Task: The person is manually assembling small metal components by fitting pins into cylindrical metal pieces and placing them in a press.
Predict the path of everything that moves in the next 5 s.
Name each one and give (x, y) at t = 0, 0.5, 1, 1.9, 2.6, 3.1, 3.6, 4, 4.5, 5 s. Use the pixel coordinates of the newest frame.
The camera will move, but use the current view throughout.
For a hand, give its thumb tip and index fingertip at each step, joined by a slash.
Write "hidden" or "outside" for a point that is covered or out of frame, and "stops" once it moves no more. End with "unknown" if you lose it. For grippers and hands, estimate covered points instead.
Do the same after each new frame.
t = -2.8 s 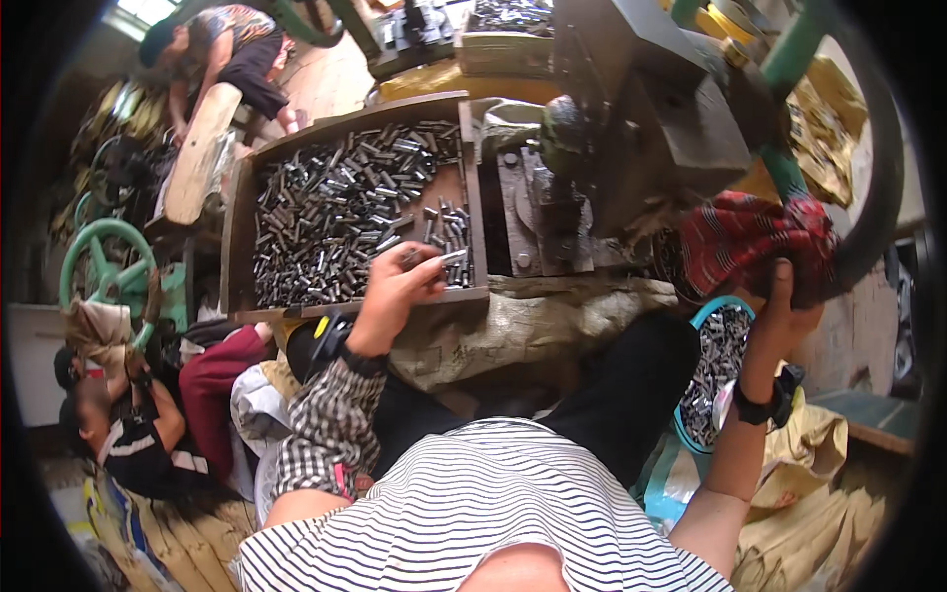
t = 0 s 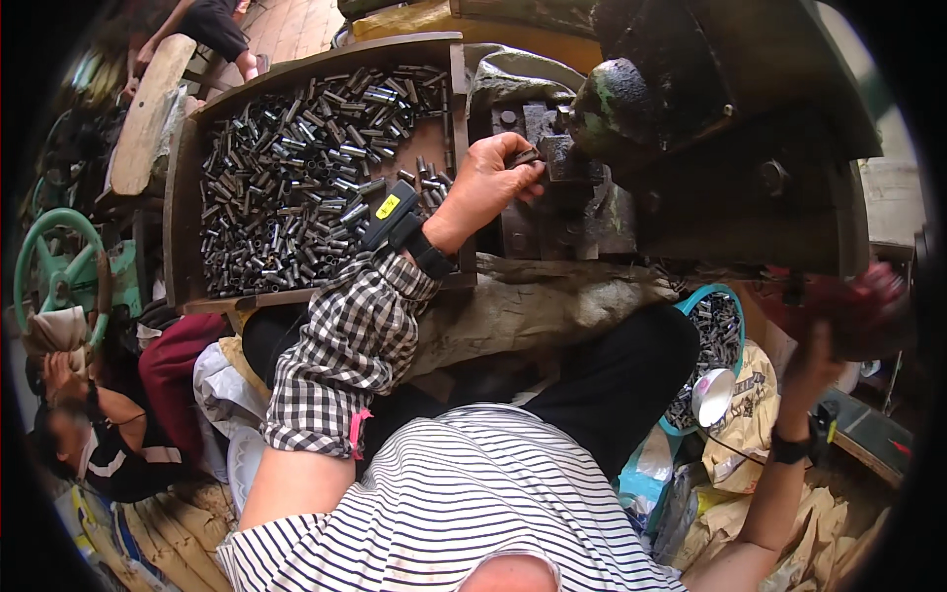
green press handwheel wrapped in red plaid cloth: (846, 300) (858, 297) (870, 293) (679, 277) stops
metal sleeve with pin: (524, 157) (520, 163) (554, 167) hidden hidden hidden hidden hidden hidden hidden
cylindrical metal sleeve: hidden hidden hidden hidden hidden hidden (418, 228) (419, 217) (429, 226) (414, 283)
left hand: (544, 167)/(543, 161) (519, 169)/(526, 157) (551, 165)/(555, 160) (411, 254)/(406, 232) (402, 252)/(393, 241) (407, 228)/(410, 210) (409, 214)/(413, 210) (401, 209)/(415, 207) (412, 219)/(420, 220) (419, 298)/(435, 270)

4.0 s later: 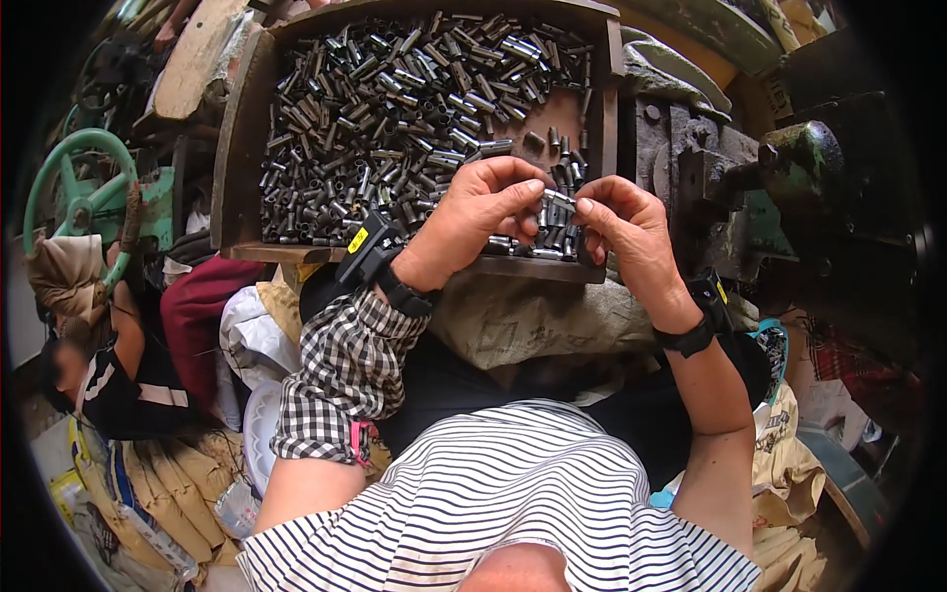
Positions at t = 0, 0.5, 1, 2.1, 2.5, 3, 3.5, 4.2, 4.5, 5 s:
cylindrical metal sleeve: (553, 197) (565, 209) (543, 272) hidden hidden (529, 184) (509, 172) (526, 173) (524, 170) (533, 180)
cylindrical metal sleeve: hidden hidden hidden hidden hidden hidden (556, 166) (551, 192) (550, 192) (558, 205)
small metal pin: hidden hidden hidden hidden (553, 208) (556, 215) (580, 181) (574, 194) (573, 196) (573, 207)
left hand: (538, 183)/(549, 184) (552, 198)/(554, 201) (554, 293)/(570, 263) (511, 215)/(497, 203) (524, 199)/(524, 190) (553, 197)/(551, 195) (533, 181)/(533, 178) (536, 182)/(546, 181) (535, 176)/(541, 181) (546, 189)/(548, 191)
right hand: (585, 201)/(580, 204) (588, 202)/(589, 200) (561, 268)/(549, 237) (562, 210)/(565, 207) (561, 216)/(564, 209) (562, 208)/(552, 211) (586, 196)/(590, 200) (588, 190)/(588, 184) (589, 192)/(588, 185) (583, 200)/(589, 197)

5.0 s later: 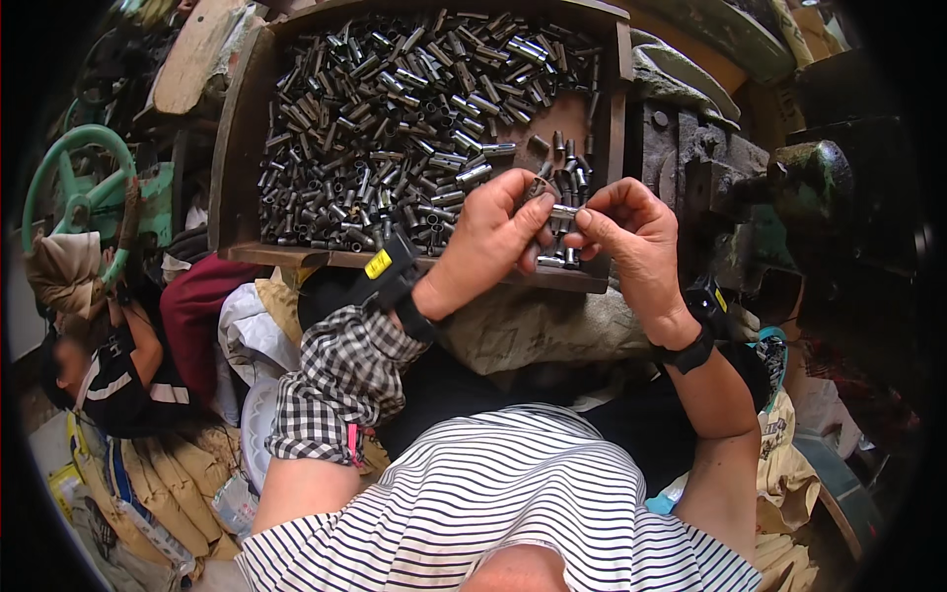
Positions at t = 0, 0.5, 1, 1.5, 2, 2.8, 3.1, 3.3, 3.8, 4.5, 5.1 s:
cylindrical metal sleeve: (536, 186) (495, 167) (454, 150) hidden hidden (528, 189) (531, 187) (530, 185) (514, 171) (515, 180) (518, 183)
cylindrical metal sleeve: (561, 213) (562, 230) (467, 150) hidden hidden (541, 192) (545, 189) (543, 187) (528, 170) (531, 179) (534, 183)
cylindrical metal sleeve: hidden hidden hidden (580, 200) (572, 202) (559, 205) (566, 209) (564, 210) (555, 199) (563, 200) (564, 208)
small metal pin: hidden hidden hidden hidden hidden hidden hidden hidden (565, 234) (583, 200) (581, 208)
left hand: (550, 197)/(551, 199) (558, 237)/(576, 203) (482, 157)/(488, 148) (541, 218)/(522, 201) (524, 229)/(503, 213) (548, 208)/(543, 200) (558, 206)/(551, 196) (560, 207)/(551, 192) (545, 185)/(538, 175) (545, 196)/(551, 187) (549, 197)/(556, 194)
right hand: (587, 209)/(593, 206) (577, 217)/(579, 205) (519, 149)/(518, 143) (585, 215)/(587, 194) (577, 218)/(577, 198) (574, 218)/(572, 209) (568, 219)/(565, 216) (564, 223)/(561, 220) (562, 245)/(572, 243) (596, 197)/(593, 190) (595, 200)/(593, 195)

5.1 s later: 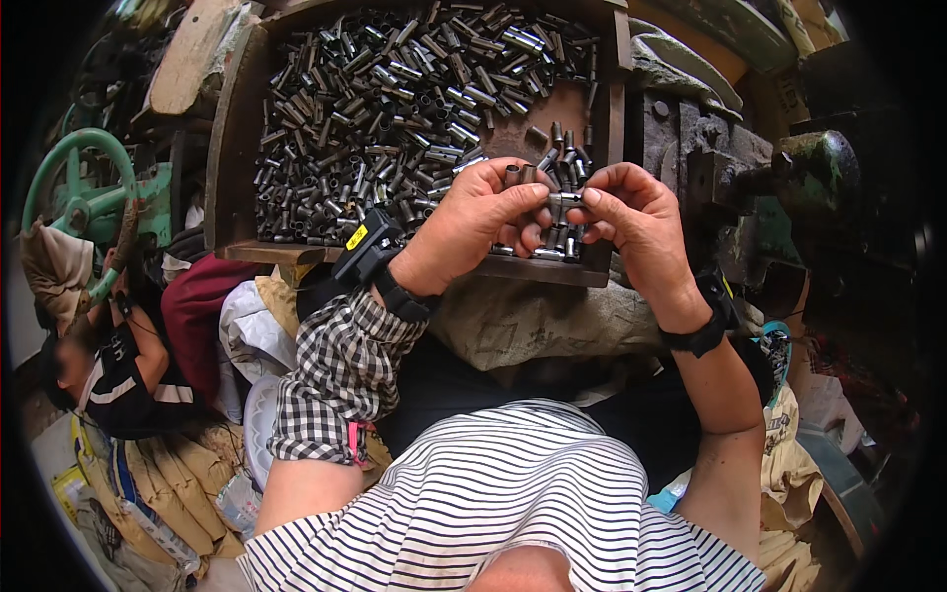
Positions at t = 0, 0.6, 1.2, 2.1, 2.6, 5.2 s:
cylindrical metal sleeve: (512, 175) (530, 188) (547, 199) (537, 192) hidden (644, 132)
cylindrical metal sleeve: (528, 175) (541, 179) (561, 191) (549, 181) hidden (658, 134)
cylindrical metal sleeve: (561, 200) (579, 210) (585, 225) (581, 230) (549, 189) (683, 162)
left hand: (544, 188)/(552, 186) (560, 194)/(564, 200) (579, 205)/(569, 214) (571, 193)/(575, 195) (533, 186)/(536, 178) (682, 159)/(677, 152)
right hand: (593, 191)/(591, 186) (603, 198)/(612, 197) (599, 202)/(610, 194) (600, 190)/(594, 211) (788, 358)/(793, 317) unknown

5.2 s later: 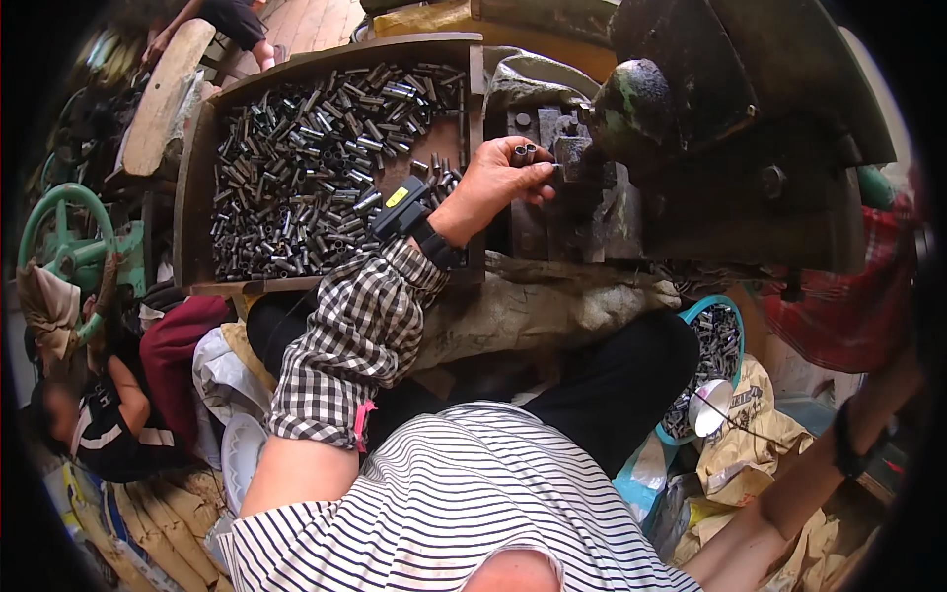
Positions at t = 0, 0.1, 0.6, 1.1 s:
cylindrical metal sleeve: (519, 151) (522, 151) (504, 162) (523, 161)
cylindrical metal sleeve: (531, 149) (533, 149) (516, 161) (543, 169)
left hand: (551, 165)/(552, 160) (548, 166)/(548, 161) (524, 175)/(524, 170) (541, 170)/(547, 165)

